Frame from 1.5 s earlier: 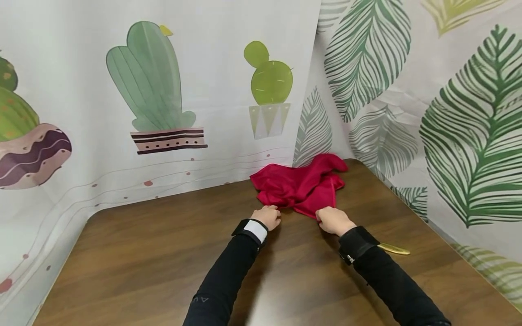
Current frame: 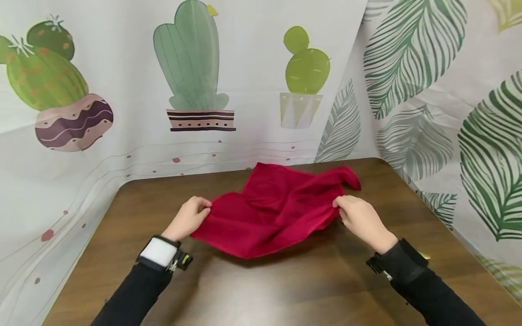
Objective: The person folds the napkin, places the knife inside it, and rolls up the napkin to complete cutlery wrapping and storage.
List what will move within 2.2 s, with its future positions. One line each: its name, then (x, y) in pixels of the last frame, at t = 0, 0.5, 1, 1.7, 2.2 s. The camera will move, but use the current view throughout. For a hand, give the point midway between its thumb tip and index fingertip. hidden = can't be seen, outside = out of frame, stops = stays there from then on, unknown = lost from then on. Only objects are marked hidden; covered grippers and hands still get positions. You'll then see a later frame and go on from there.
red cloth napkin: (273, 212) (265, 241) (263, 257) (260, 202) hidden
left hand: (208, 209) (175, 285) outside (167, 169) unknown
right hand: (334, 208) (344, 262) (362, 296) (336, 154) unknown

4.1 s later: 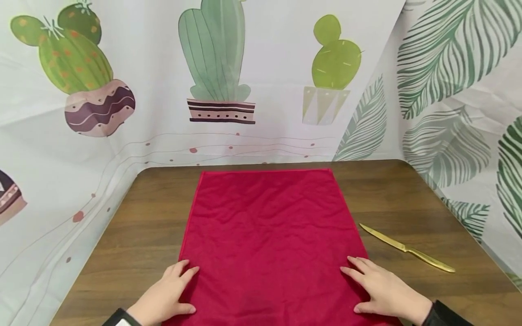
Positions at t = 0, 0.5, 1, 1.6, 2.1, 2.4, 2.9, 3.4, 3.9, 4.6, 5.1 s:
red cloth napkin: (273, 244) (271, 242) (275, 235) (277, 238) (277, 238) (276, 238) (277, 240) (276, 241) (286, 241) (292, 245) (300, 246)
left hand: (192, 290) (200, 286) (206, 272) (248, 298) (240, 308) (213, 308) (187, 316) (189, 300) (233, 281) (247, 293) (227, 283)
right hand: (343, 289) (337, 284) (338, 268) (308, 292) (312, 300) (342, 294) (359, 293) (325, 284) (261, 295) (257, 297) (293, 307)

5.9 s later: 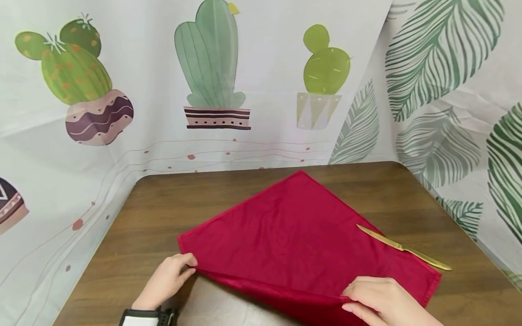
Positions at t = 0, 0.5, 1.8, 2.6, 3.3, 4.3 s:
red cloth napkin: (300, 248) (294, 244) (281, 245) (269, 241) (270, 244) (269, 239)
left hand: (193, 270) (185, 262) (146, 273) stops
right hand: (339, 307) (337, 290) (302, 183) (273, 184) (276, 190) (313, 211)

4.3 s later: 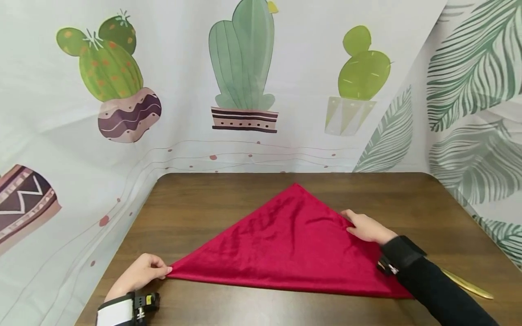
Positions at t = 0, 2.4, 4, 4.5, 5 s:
left hand: (166, 272) (180, 260) (198, 276) (198, 264) (274, 226)
right hand: (340, 221) (389, 242) (376, 264) unknown

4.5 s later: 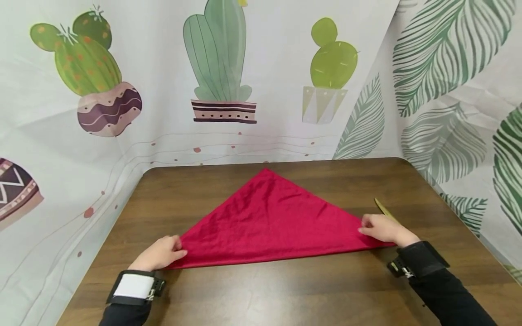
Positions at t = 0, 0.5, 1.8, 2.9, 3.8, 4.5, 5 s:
left hand: (182, 250) (256, 213) (218, 224) (261, 235) (258, 235) (222, 243) (166, 264)

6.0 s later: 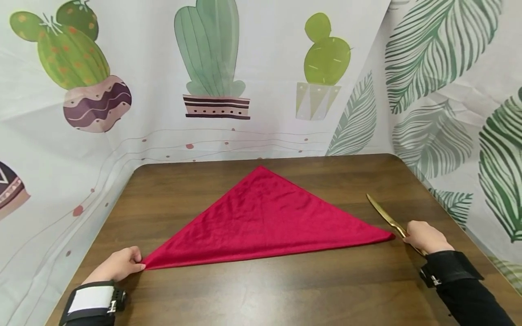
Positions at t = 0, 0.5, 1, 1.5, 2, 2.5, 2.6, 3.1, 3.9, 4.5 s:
red cloth napkin: (264, 221) (264, 221) (264, 221) (264, 221) (264, 221) (264, 221) (264, 221) (262, 219) (277, 217) (279, 216)
gold table knife: (399, 228) (394, 225) (339, 211) (278, 235) (268, 242) stops
left hand: (140, 263) (139, 265) (138, 266) (138, 265) (138, 265) (139, 264) (139, 264) (139, 243) (215, 223) (222, 227)
right hand: (403, 240) (404, 235) (349, 219) (290, 237) (280, 244) (280, 245) (280, 244) (270, 225) (217, 230) (234, 224)

